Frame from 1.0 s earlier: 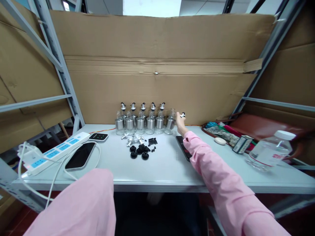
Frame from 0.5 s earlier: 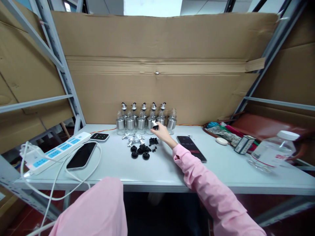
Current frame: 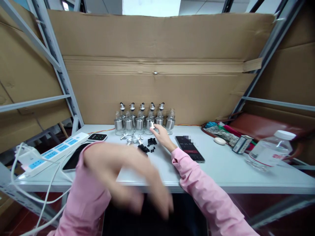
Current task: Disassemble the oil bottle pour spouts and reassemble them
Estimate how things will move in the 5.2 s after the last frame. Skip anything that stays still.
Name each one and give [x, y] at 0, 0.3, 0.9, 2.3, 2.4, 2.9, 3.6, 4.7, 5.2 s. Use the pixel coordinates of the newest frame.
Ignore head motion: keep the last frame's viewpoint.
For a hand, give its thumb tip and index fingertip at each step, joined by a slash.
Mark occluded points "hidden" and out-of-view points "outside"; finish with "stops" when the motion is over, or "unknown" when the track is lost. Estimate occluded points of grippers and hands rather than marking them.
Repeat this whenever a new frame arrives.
silver pour spout with black base: [153, 127] [149, 127] [147, 130] [148, 137] [147, 136] [145, 136] [145, 136] [142, 134] [143, 134]
small black spout lever: hidden hidden [148, 126] [150, 133] [150, 132] [148, 132] [148, 131] [157, 134] [159, 138]
left hand: [148, 139]/[150, 135] [148, 125]/[145, 120] [146, 133]/[149, 125] [150, 138]/[147, 141] [150, 138]/[147, 141] [149, 137]/[145, 139] [148, 137]/[144, 139] [145, 133]/[142, 137] [145, 134]/[142, 137]
right hand: [151, 128]/[150, 127] [147, 129]/[148, 129] [148, 131]/[147, 125] [149, 134]/[152, 136] [149, 134]/[152, 136] [145, 136]/[147, 130] [145, 135]/[146, 131] [158, 131]/[158, 133] [163, 137]/[159, 137]

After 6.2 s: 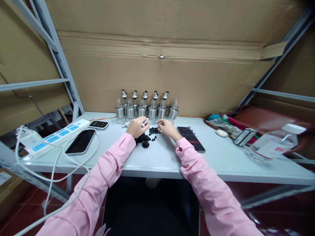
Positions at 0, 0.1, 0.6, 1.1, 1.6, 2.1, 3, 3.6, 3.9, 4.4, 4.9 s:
right hand: [160, 126]/[156, 125] [158, 125]/[154, 125] [151, 122]/[152, 129] [159, 126]/[159, 126] [158, 134]/[157, 136] [151, 134]/[148, 134] [154, 132]/[150, 132] [153, 135]/[149, 135] [152, 137]/[149, 137] stops

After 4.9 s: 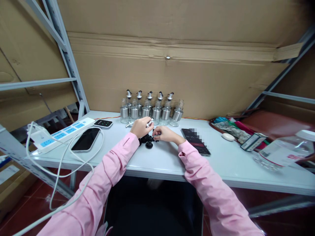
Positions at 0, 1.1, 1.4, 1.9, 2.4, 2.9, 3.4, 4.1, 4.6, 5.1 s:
right hand: [155, 139]/[153, 137] [160, 137]/[158, 136] [160, 140]/[157, 138] [157, 133]/[159, 138] [154, 144]/[152, 139] [154, 142]/[153, 139] [157, 139]/[158, 138] [161, 141]/[158, 137] [156, 139]/[156, 138] [156, 124]/[155, 123]

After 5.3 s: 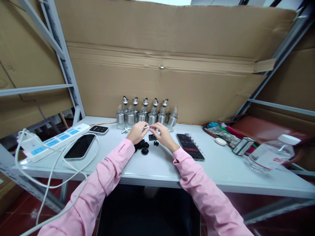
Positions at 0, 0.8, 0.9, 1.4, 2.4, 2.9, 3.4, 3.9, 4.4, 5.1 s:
tiny black spout plug: hidden [151, 129] [151, 129] [152, 129] [154, 133] [158, 140] [156, 139] [155, 139] [156, 141] [157, 143]
right hand: [151, 129]/[148, 128] [150, 128]/[151, 132] [150, 127]/[151, 132] [151, 128]/[153, 133] [155, 132]/[154, 135] [158, 139]/[160, 142] [156, 137]/[159, 143] [155, 140]/[155, 143] [154, 139]/[154, 142] [149, 131]/[148, 131]

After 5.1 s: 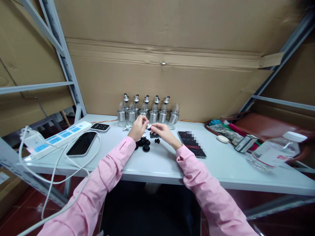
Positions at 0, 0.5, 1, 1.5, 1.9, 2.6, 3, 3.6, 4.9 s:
left hand: [148, 121]/[147, 121] [153, 129]/[152, 120] [154, 130]/[151, 125] [153, 127]/[149, 124] [152, 127]/[150, 121] [153, 132]/[152, 124] stops
right hand: [150, 128]/[150, 129] [154, 123]/[155, 125] [153, 124]/[154, 128] [152, 126]/[152, 125] [154, 125]/[153, 122] [151, 129]/[151, 126] [152, 130]/[151, 127] [151, 129]/[151, 128] [149, 128]/[149, 132]

